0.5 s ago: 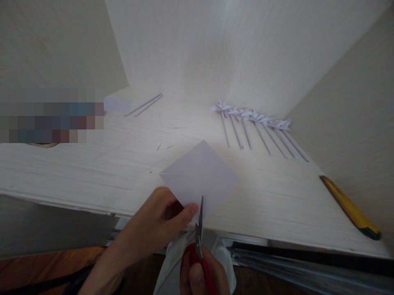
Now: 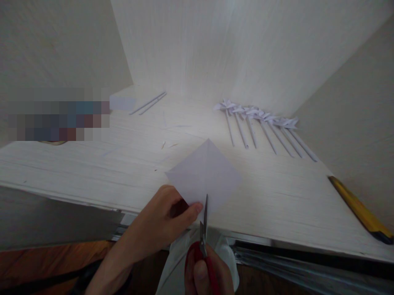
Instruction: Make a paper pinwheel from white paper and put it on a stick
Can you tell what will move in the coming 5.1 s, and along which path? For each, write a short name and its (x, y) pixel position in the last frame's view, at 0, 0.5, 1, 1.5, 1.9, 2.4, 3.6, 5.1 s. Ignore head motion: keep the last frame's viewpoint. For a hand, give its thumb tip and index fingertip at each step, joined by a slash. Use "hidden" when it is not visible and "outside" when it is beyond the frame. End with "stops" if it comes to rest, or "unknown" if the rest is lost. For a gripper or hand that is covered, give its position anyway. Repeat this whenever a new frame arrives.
white paper square: (205, 175) (207, 175) (208, 177) (210, 181) (210, 181) (210, 181) (203, 181) (205, 187)
red-handled scissors: hidden hidden (201, 252) (203, 245) stops
left hand: (199, 204)/(191, 217) (199, 199)/(188, 217) (199, 202)/(190, 216) (201, 207)/(183, 220) (200, 206)/(185, 218) (199, 206)/(183, 219) (200, 202)/(196, 206) (198, 206)/(196, 206)

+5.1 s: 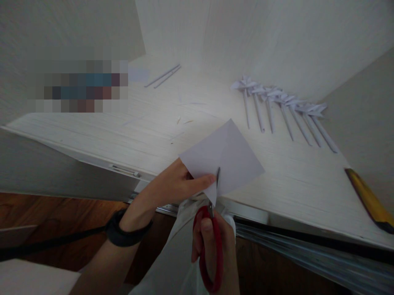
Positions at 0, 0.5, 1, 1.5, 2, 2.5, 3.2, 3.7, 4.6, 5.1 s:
white paper square: (221, 160) (223, 159) (223, 166) (223, 166) (222, 166) (223, 165) (223, 167) (215, 169) (212, 192) (234, 166)
red-handled scissors: (212, 210) (215, 211) (214, 210) (213, 210) (213, 210) (213, 210) (213, 210) (208, 212) (288, 198) (293, 191)
left hand: (214, 176)/(211, 175) (214, 172)/(213, 172) (215, 177)/(211, 183) (213, 177)/(205, 186) (214, 178)/(202, 189) (215, 179)/(204, 187) (216, 179)/(206, 187) (214, 173)/(209, 179) (212, 198)/(202, 201) (213, 200)/(216, 196)
right hand: (198, 215)/(193, 231) (202, 215)/(200, 234) (209, 223)/(192, 230) (211, 222)/(191, 232) (210, 220)/(190, 230) (209, 218)/(188, 228) (206, 215)/(185, 220) (202, 223)/(189, 233) (247, 201)/(260, 205) (242, 188)/(259, 195)

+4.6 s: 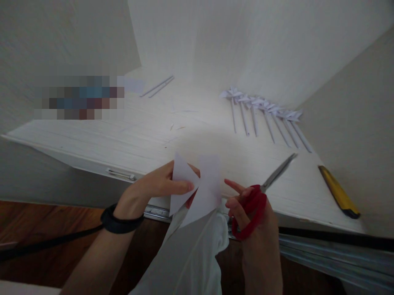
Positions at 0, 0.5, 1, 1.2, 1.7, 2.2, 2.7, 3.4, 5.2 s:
white paper square: (200, 187) (217, 164) (211, 156) (210, 154) (210, 156) stops
red-handled scissors: (262, 189) (265, 182) (256, 193) (238, 219) (223, 216) (206, 214) stops
left hand: (199, 191)/(192, 195) (197, 189)/(203, 190) (206, 179)/(192, 188) (207, 179)/(192, 187) (206, 180)/(193, 189) (202, 183)/(190, 188) stops
right hand: (230, 193)/(241, 197) (226, 183)/(240, 189) (250, 204)/(230, 207) (241, 238)/(220, 237) unknown

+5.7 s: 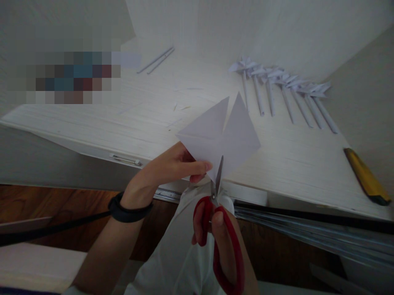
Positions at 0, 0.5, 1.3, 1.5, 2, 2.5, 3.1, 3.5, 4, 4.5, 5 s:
white paper square: (221, 138) (220, 137) (222, 139) (222, 139) (221, 140) (220, 142) (224, 147) (225, 149) (222, 148) stops
left hand: (210, 166)/(197, 174) (210, 166)/(197, 174) (213, 166)/(202, 173) (213, 167)/(202, 173) (212, 167)/(201, 174) (212, 167)/(204, 171) (212, 172)/(204, 176) (212, 172)/(207, 174) (212, 173)/(204, 178) stops

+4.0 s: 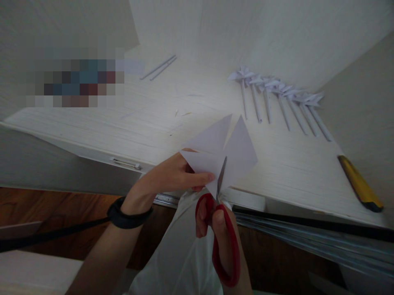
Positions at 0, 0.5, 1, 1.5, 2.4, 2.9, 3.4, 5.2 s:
white paper square: (222, 154) (220, 154) (220, 155) (222, 159) (220, 160) (218, 160) (218, 161) (208, 170)
red-handled scissors: (217, 200) (217, 200) (218, 200) (216, 202) (218, 199) (218, 199) hidden (282, 192)
left hand: (212, 178)/(204, 183) (213, 178)/(202, 183) (212, 178)/(203, 183) (212, 175)/(204, 186) (212, 178)/(202, 191) (212, 179)/(202, 190) (213, 179)/(205, 192) (203, 177)/(210, 163)
right hand: (218, 207)/(192, 212) (215, 203)/(192, 210) (210, 202)/(199, 220) (216, 210)/(191, 210) (198, 199)/(196, 187) (216, 200)/(188, 198) unknown

